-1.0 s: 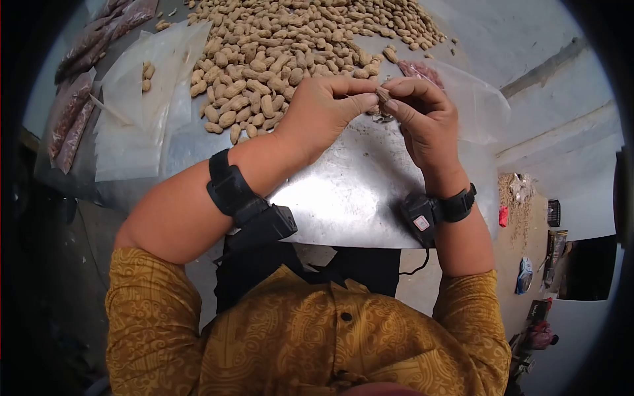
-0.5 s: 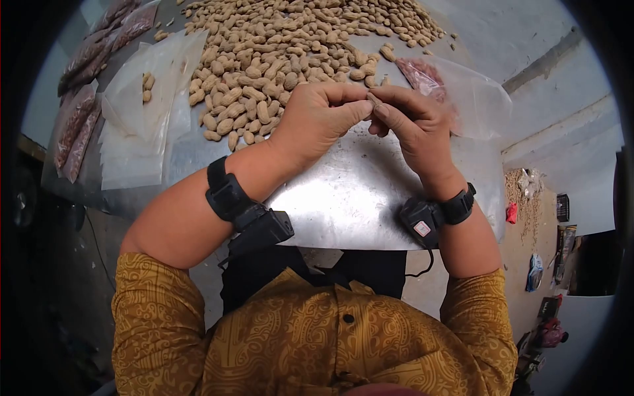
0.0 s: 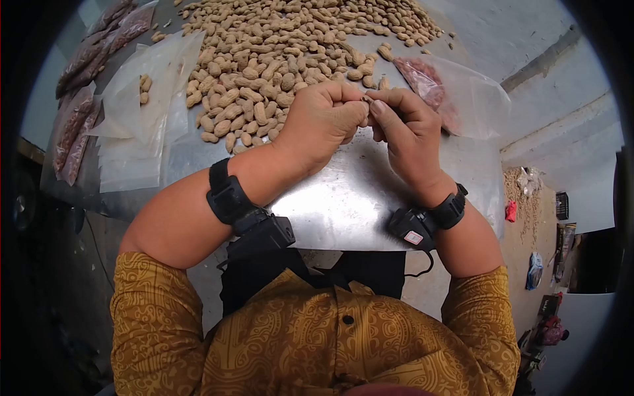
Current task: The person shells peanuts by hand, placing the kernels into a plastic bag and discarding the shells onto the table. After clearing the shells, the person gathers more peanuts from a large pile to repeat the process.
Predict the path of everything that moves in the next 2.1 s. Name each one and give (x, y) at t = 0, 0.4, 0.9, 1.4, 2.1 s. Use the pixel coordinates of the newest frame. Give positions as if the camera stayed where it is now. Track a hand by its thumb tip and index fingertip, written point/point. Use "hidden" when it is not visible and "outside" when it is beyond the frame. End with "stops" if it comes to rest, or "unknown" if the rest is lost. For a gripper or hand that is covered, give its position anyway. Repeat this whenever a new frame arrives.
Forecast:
peanut pod: (367, 101) (371, 99) (353, 107) (435, 145) hidden
left hand: (367, 108)/(369, 107) (363, 101)/(370, 99) (350, 91)/(368, 91) (389, 134)/(402, 136) (339, 78)/(362, 95)
right hand: (377, 104)/(368, 103) (379, 97)/(372, 95) (367, 109)/(362, 95) (445, 151)/(452, 146) (464, 123)/(457, 113)

